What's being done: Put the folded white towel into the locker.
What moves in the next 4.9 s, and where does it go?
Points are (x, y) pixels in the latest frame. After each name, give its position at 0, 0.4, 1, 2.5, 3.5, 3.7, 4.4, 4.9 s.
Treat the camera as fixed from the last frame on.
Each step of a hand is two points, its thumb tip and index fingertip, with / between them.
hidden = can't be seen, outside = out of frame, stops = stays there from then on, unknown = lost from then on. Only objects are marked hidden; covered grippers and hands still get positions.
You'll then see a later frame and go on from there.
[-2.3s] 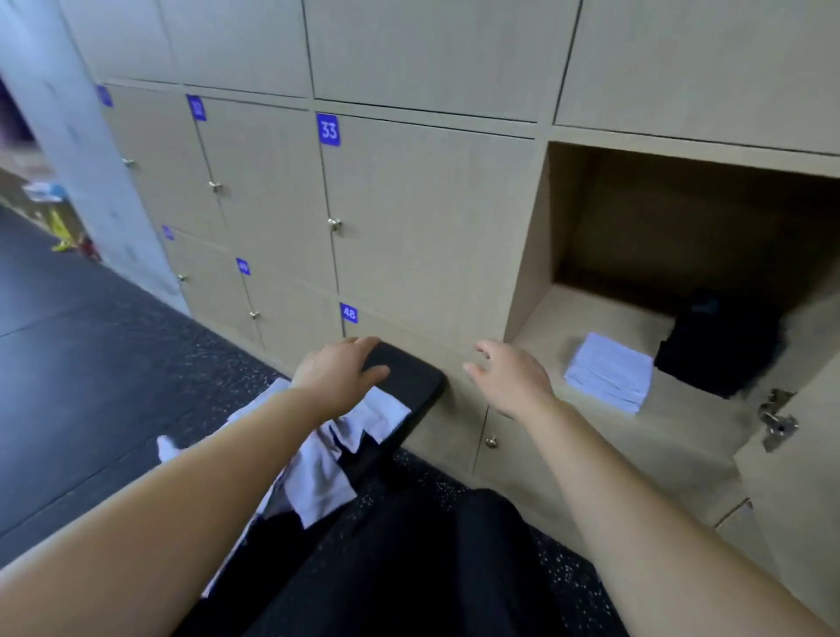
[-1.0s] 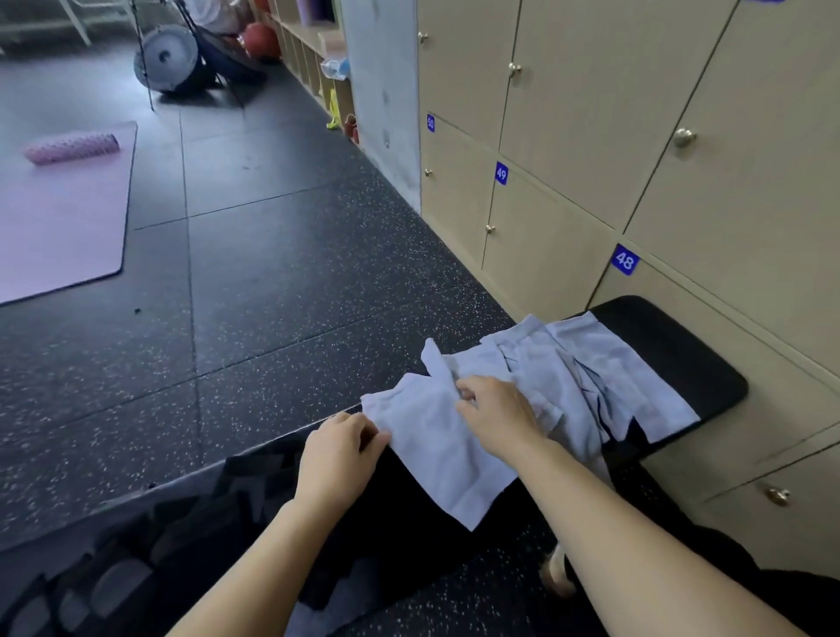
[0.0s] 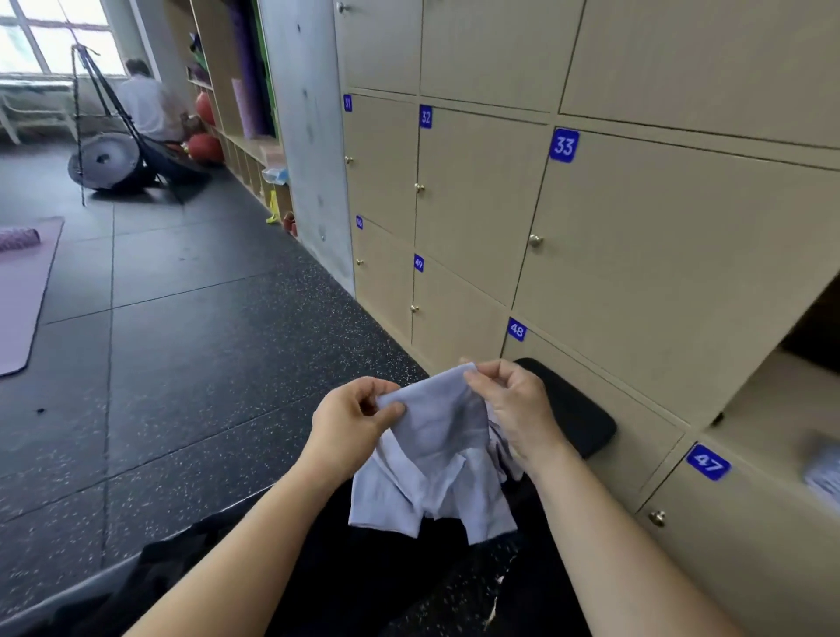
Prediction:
white towel: (436, 414) (510, 416) (568, 381) outside outside outside outside outside
left hand: (403, 408)/(401, 400) (502, 379)/(473, 395) (551, 346)/(539, 375) outside outside outside outside (748, 423)/(733, 387)
right hand: (464, 375)/(465, 379) (508, 349)/(517, 351) (610, 381)/(613, 371) outside outside outside outside outside

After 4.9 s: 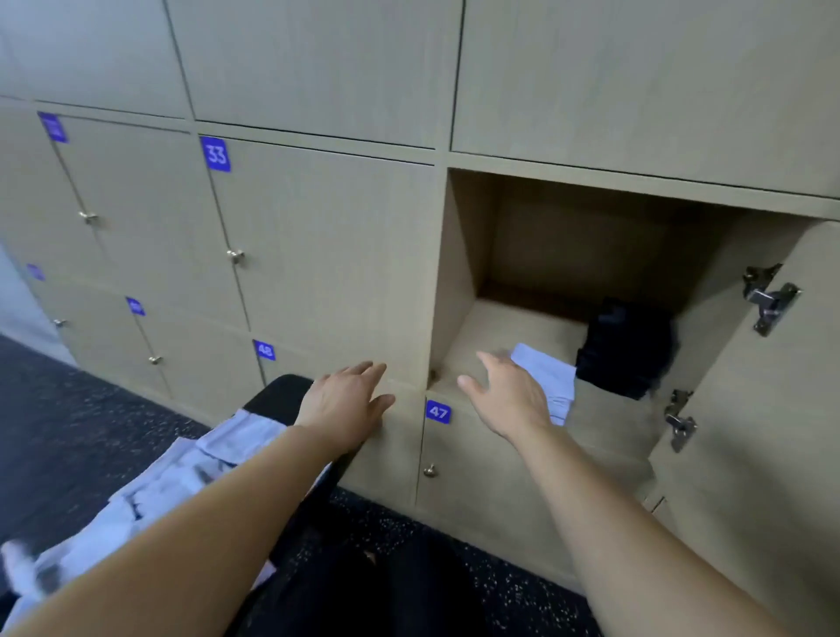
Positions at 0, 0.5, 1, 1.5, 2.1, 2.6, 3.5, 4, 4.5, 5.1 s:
white towel: (85, 552) (85, 552) (85, 552) (68, 609) (106, 568) (114, 502) (160, 461) (198, 439) (237, 409) (307, 391)
left hand: (392, 389)/(384, 360) (101, 509)/(95, 466) outside (38, 601)/(5, 634) (39, 557)/(28, 580) (29, 496)/(18, 488) (153, 397)/(126, 416) (158, 372)/(138, 416) (194, 351)/(191, 395) (246, 358)/(261, 414)
right hand: (464, 372)/(480, 349) (249, 460)/(270, 416) (157, 531)/(174, 529) (86, 548)/(111, 544) (147, 527)/(150, 519) (151, 439)/(156, 456) (146, 375)/(167, 386) (239, 405)/(245, 407) (270, 396)/(273, 414) (344, 373)/(349, 395)

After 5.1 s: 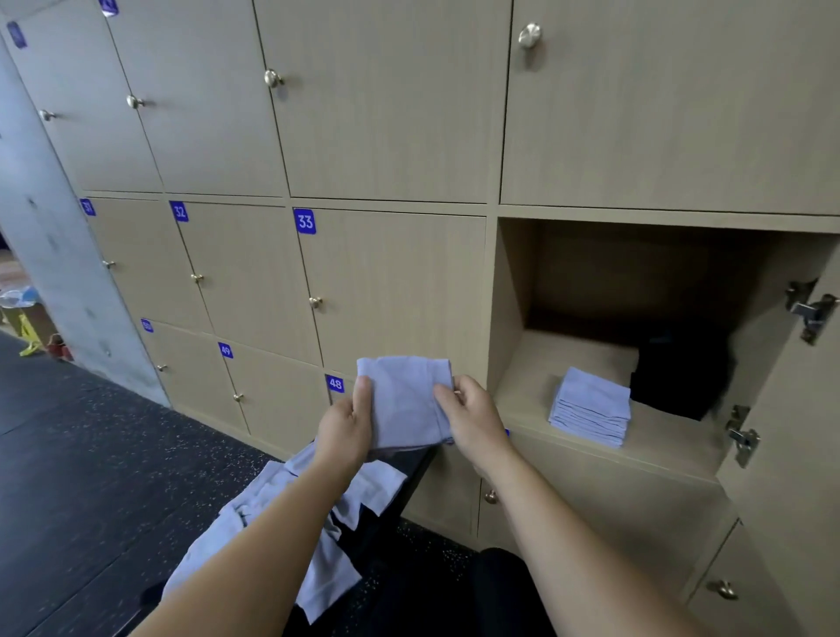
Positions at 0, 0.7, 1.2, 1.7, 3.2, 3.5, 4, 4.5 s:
white towel: (406, 401) (543, 429) (599, 414) (604, 385) (593, 401) (592, 393) (602, 389) (602, 389)
left hand: (362, 373)/(369, 420) (505, 419)/(510, 439) (564, 403)/(567, 413) (578, 372)/(578, 372) (589, 394)/(576, 374) (587, 389)/(573, 367) (487, 392)/(472, 368) (261, 493)/(248, 471)
right hand: (436, 385)/(440, 403) (587, 415)/(603, 440) (639, 418)/(643, 432) (633, 385)/(634, 391) (599, 398)/(615, 384) (603, 387)/(609, 376) (540, 375)/(549, 363) (366, 465)/(379, 444)

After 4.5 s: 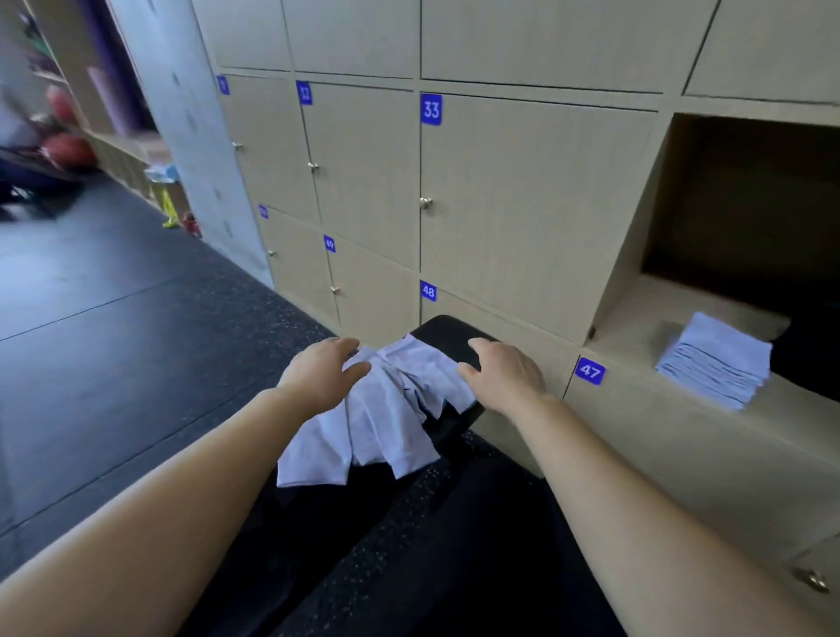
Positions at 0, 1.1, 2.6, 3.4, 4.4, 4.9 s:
white towel: (388, 427) (375, 415) (406, 303) (472, 306) (556, 332) (637, 337)
left hand: (366, 362)/(353, 342) (357, 406)/(348, 417) (380, 303)/(374, 292) (434, 253)/(444, 288) (509, 291)/(502, 322) (586, 290)/(579, 316)
right hand: (463, 358)/(475, 345) (407, 399)/(401, 401) (423, 269)/(431, 272) (492, 302)/(501, 307) (588, 328)/(605, 323) (647, 340)/(650, 360)

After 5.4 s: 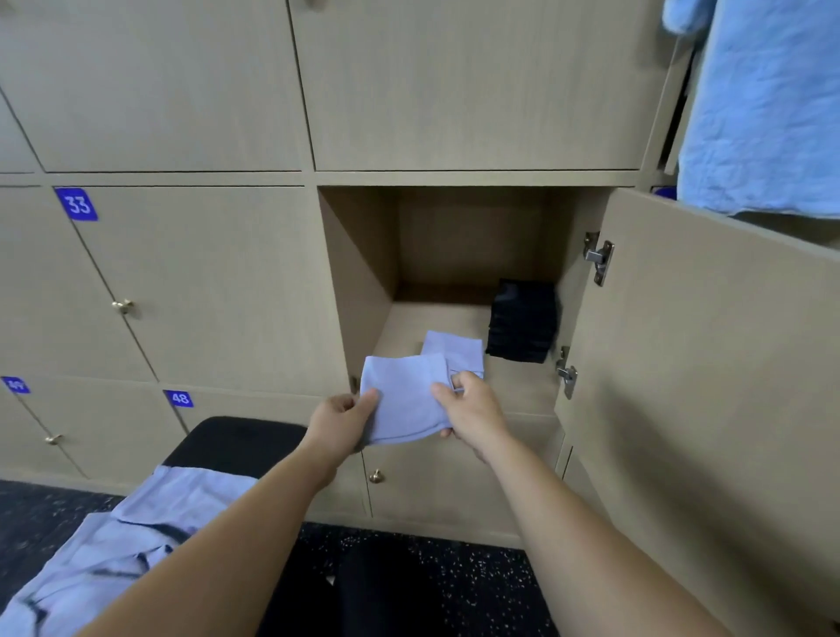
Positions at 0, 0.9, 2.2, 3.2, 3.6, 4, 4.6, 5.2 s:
white towel: (406, 397) (456, 334) (452, 358) (458, 347) stops
white towel: (190, 496) (190, 496) (190, 496) (190, 496) (190, 496) (190, 496) (172, 492) (188, 487)
left hand: (377, 390)/(361, 416) (430, 337)/(429, 340) (446, 355)/(438, 334) (307, 372)/(290, 347) (77, 510)/(55, 478) (28, 589)/(22, 580) (166, 511)/(151, 540) (158, 501)/(157, 520)
right hand: (435, 386)/(444, 395) (478, 332)/(482, 343) (458, 357)/(469, 337) (363, 360)/(377, 343) (203, 472)/(226, 444) (172, 522)/(194, 503) (215, 479)/(225, 472) (224, 457)/(221, 465)

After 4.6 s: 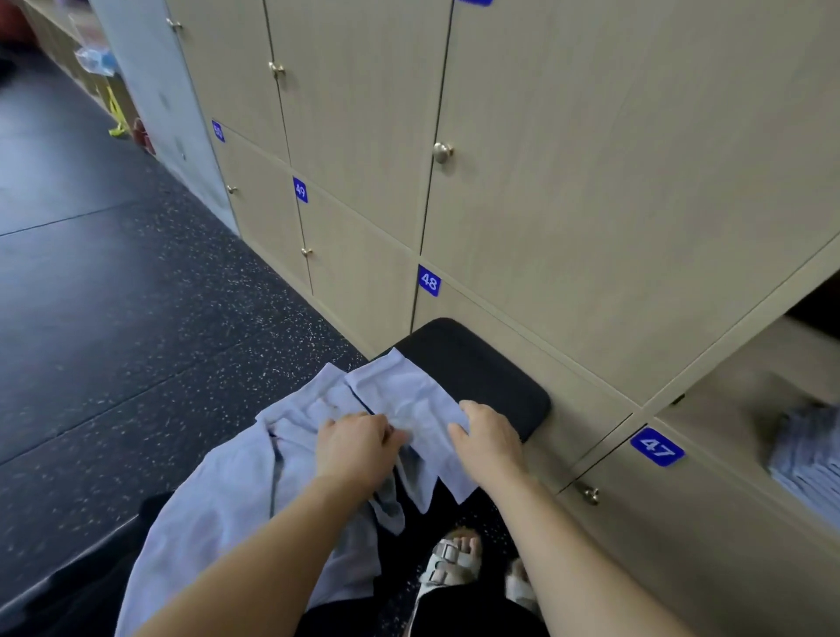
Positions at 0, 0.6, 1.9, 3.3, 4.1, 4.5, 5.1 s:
white towel: (420, 414) (432, 427) (535, 414) (710, 445) (811, 463) (815, 420) (790, 441)
left hand: (401, 423)/(379, 446) (396, 406)/(390, 427) (648, 357)/(637, 412) outside/(818, 539) outside outside outside
right hand: (458, 418)/(463, 410) (468, 392)/(467, 404) (663, 427)/(661, 396) outside outside outside outside

